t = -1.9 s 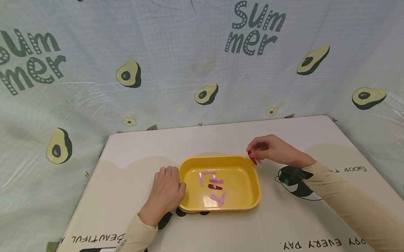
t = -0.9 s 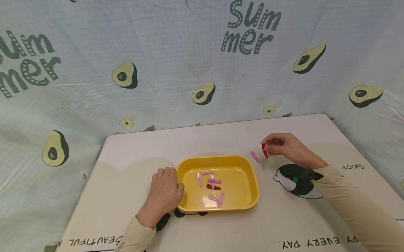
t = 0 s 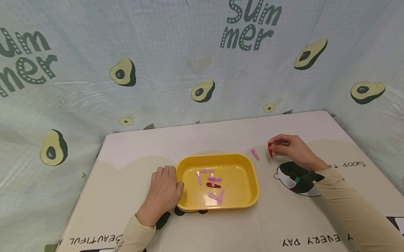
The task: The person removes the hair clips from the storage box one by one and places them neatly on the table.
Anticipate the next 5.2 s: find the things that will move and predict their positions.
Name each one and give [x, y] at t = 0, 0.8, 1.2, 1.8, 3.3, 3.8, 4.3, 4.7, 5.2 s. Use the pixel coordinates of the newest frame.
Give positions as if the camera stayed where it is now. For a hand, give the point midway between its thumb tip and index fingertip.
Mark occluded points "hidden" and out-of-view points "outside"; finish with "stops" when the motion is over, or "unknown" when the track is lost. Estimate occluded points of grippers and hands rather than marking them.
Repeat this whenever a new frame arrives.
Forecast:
red hair clip: [270, 150] [266, 152] [262, 152] [261, 153] stops
right hand: [268, 146] [263, 148] [260, 148] [259, 150] [257, 149] [256, 149] [259, 146] [257, 141] [249, 139]

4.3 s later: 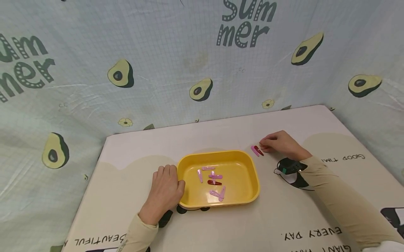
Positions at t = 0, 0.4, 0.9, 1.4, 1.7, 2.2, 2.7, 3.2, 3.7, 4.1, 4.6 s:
right hand: [259, 143] [256, 138] [247, 137] [234, 142] [225, 145] [212, 152] [205, 162] [205, 172] [209, 181] [212, 186] [214, 190]

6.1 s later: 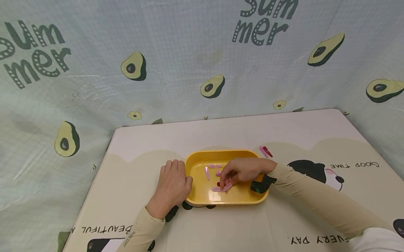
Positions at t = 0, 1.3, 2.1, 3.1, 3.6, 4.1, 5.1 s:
light pink hair clip: [229, 187] [228, 181] [230, 177] [241, 164] [253, 154] [264, 148] [274, 147]
right hand: [222, 186] [225, 179] [226, 175] [237, 162] [248, 151] [260, 145] [270, 145]

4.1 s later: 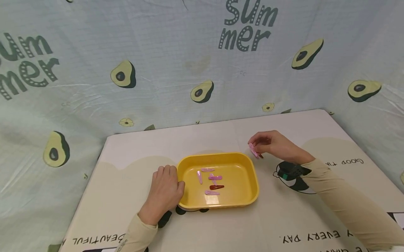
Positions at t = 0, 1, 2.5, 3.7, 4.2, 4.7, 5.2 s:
light pink hair clip: [253, 150] [263, 148] [262, 150] stops
right hand: [249, 146] [260, 146] [260, 148] [260, 148] [258, 145] [252, 141] [240, 144]

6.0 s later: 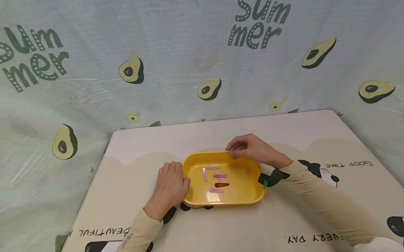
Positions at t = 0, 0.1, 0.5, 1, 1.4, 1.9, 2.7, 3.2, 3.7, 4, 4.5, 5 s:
right hand: [226, 153] [224, 155] [217, 161] [214, 167] [214, 170] [215, 171] [217, 175] [218, 176] [219, 178] [219, 178] [217, 175] [217, 173]

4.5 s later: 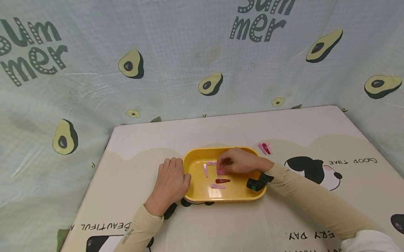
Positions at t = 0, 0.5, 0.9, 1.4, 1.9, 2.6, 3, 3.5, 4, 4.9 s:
bright pink hair clip: [222, 172] [222, 172] [222, 170] [222, 169] [221, 166] [224, 162] [228, 160] [236, 156] [248, 150] [269, 142]
right hand: [218, 172] [218, 170] [216, 167] [216, 165] [216, 162] [219, 158] [223, 156] [231, 152] [244, 146] [265, 138]

